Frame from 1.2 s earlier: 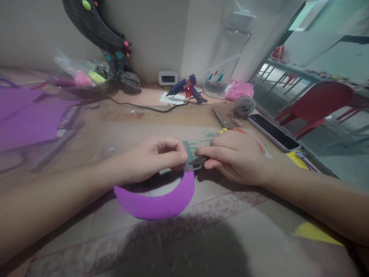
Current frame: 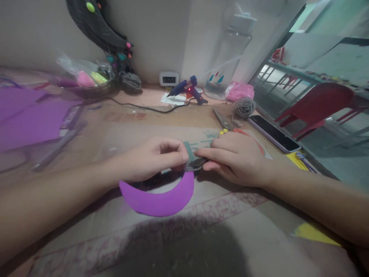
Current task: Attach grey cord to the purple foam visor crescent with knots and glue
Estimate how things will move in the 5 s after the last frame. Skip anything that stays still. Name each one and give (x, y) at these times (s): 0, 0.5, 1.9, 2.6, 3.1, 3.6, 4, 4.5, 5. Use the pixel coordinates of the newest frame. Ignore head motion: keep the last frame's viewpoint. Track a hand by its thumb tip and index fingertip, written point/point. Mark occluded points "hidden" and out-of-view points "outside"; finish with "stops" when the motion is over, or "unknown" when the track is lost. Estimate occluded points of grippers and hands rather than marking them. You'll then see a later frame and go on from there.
purple foam crescent: (163, 204) (164, 205) (184, 187) (180, 186) (180, 188) (180, 191) (179, 189) (178, 189) (182, 181)
small metal thread snips: (198, 163) (199, 164) (213, 176) (211, 175) stops
grey cord: (189, 168) (190, 168) (192, 148) (196, 150) (195, 150) (192, 151) (194, 150) stops
left hand: (187, 159)/(181, 169) (189, 159)/(182, 169) (188, 142)/(179, 157) (192, 148)/(187, 155) (192, 146)/(185, 156) (187, 142)/(187, 158) (191, 150)/(189, 155) (189, 148)/(189, 154) (188, 148)/(189, 147)
right hand: (202, 170)/(197, 156) (203, 169)/(197, 156) (207, 202)/(208, 168) (206, 167)/(203, 169) (204, 167)/(203, 170) (203, 168)/(202, 169) stops

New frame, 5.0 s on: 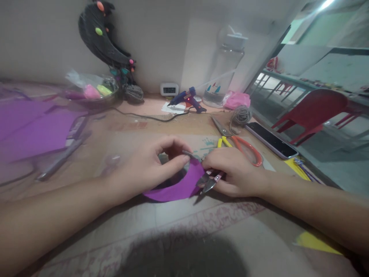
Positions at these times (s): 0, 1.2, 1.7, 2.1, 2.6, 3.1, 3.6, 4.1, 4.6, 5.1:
purple foam crescent: (182, 189) (188, 188) (186, 179) (194, 140) (201, 147) (206, 147) (207, 140) (210, 153) (210, 157) (209, 156)
small metal thread snips: (210, 183) (197, 131) stops
blue hot glue gun: (186, 98) (186, 98) (186, 98) (186, 98) (186, 98) (186, 98) (186, 98) (186, 98) (187, 97) (226, 85)
grey cord: (193, 155) (196, 155) (193, 149) (189, 143) (190, 162) (188, 163) (218, 106) (233, 168) (230, 165) (234, 169)
left hand: (188, 157)/(189, 155) (184, 150)/(182, 155) (182, 141)/(178, 144) (172, 129)/(171, 131) (184, 138)/(181, 143) (183, 139)/(177, 151) (180, 134)/(175, 147) (184, 142)/(177, 154) stops
right hand: (202, 178)/(202, 177) (205, 136)/(198, 119) (201, 136)/(195, 127) (205, 165)/(206, 146) (210, 157)/(205, 159) (200, 176)/(202, 167) (230, 113)/(222, 114) (209, 122)/(204, 106) (190, 106)/(191, 103) (215, 101)/(216, 109)

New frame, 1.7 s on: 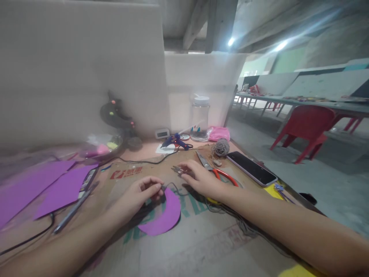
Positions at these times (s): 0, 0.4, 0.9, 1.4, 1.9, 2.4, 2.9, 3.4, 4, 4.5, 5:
purple foam crescent: (168, 218) (170, 183) (178, 186) (181, 186) (182, 180) (186, 191) (186, 194) (186, 194) (174, 191) (176, 197) (177, 199)
blue hot glue gun: (175, 141) (175, 141) (175, 141) (175, 141) (175, 141) (175, 141) (174, 139) (193, 135) (193, 161) (193, 191) (193, 193)
grey cord: (175, 189) (167, 186) (170, 201) (169, 203) (188, 152) (203, 204) (201, 201) (204, 205) (161, 185) (162, 191) (162, 193)
left hand: (164, 183)/(163, 185) (152, 178)/(153, 178) (163, 182)/(164, 184) (163, 182)/(160, 193) (161, 178)/(159, 189) (165, 184)/(162, 195) (165, 185)/(165, 195) (165, 184)/(164, 194) (160, 179)/(157, 187) (162, 182)/(158, 189) (163, 182)/(160, 189)
right hand: (182, 174)/(178, 166) (180, 203)/(183, 185) (186, 194)/(185, 197) (178, 214)/(182, 204) (200, 154)/(197, 154) (192, 158)/(187, 146) (178, 146)/(179, 142) (190, 145)/(193, 149) unknown

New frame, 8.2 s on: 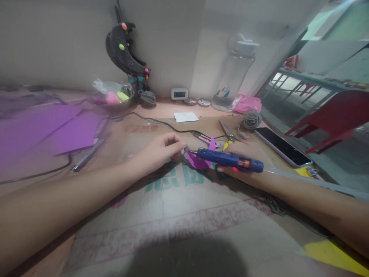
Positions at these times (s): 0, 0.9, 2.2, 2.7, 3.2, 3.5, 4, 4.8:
purple foam crescent: (202, 163) (201, 160) (206, 163) (208, 143) (196, 126) (204, 145) (201, 165) (202, 168)
blue hot glue gun: (229, 160) (229, 158) (189, 98) (192, 102) stops
grey cord: (185, 154) (185, 153) (186, 156) (183, 143) (179, 137) (182, 158) (199, 150) (198, 151)
left hand: (187, 144)/(181, 150) (186, 143)/(180, 149) (189, 146)/(183, 152) (180, 133)/(175, 141) (169, 125)/(168, 133) (181, 135)/(177, 141) (185, 146)/(180, 151) (182, 146)/(179, 150)
right hand: (215, 167)/(222, 165) (216, 163)/(224, 164) (184, 98)/(186, 105) (198, 98)/(199, 103) (199, 153)/(192, 146) (194, 173)/(183, 175) (215, 132)/(214, 135) (216, 138)/(208, 135)

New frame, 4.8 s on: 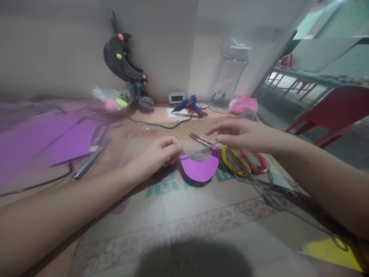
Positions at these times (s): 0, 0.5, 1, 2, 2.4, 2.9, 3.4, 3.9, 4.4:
purple foam crescent: (201, 171) (207, 178) (212, 177) (212, 178) (215, 185) (218, 182) (219, 181) (219, 182) (217, 191)
grey cord: (196, 154) (188, 154) (193, 151) (191, 157) (192, 155) (192, 157) (193, 159) (193, 159) (192, 165)
left hand: (181, 149)/(178, 154) (184, 150)/(179, 155) (186, 151)/(180, 156) (185, 153)/(181, 158) (189, 156)/(184, 163) (187, 163)/(193, 153) (188, 164)/(195, 156) (191, 161)/(196, 157) (192, 158)/(188, 163)
right hand: (213, 141)/(205, 137) (202, 148)/(196, 138) (195, 155)/(188, 145) (193, 161)/(195, 159) (191, 159)/(192, 162) (192, 157)/(195, 159) (191, 159)/(196, 161) (192, 158)/(195, 161) (190, 163)/(193, 167)

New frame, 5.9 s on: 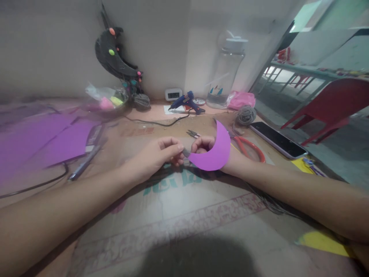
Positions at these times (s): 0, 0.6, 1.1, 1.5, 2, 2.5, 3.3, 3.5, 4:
purple foam crescent: (217, 155) (212, 128) (205, 128) (205, 128) (206, 127) (203, 124) (197, 133) (197, 132) (202, 125)
left hand: (184, 148)/(181, 153) (183, 143)/(180, 148) (190, 153)/(186, 156) (189, 156)/(185, 158) (191, 158)/(185, 162) (190, 153)/(188, 158) (188, 148)/(188, 154) (188, 145)/(188, 156) (189, 151)/(186, 158)
right hand: (193, 152)/(193, 153) (194, 143)/(199, 158) (192, 148)/(201, 160) (190, 152)/(197, 158) (192, 150)/(195, 155) (193, 144)/(198, 156) (190, 153)/(198, 163) (190, 153)/(197, 162) (192, 148)/(195, 155)

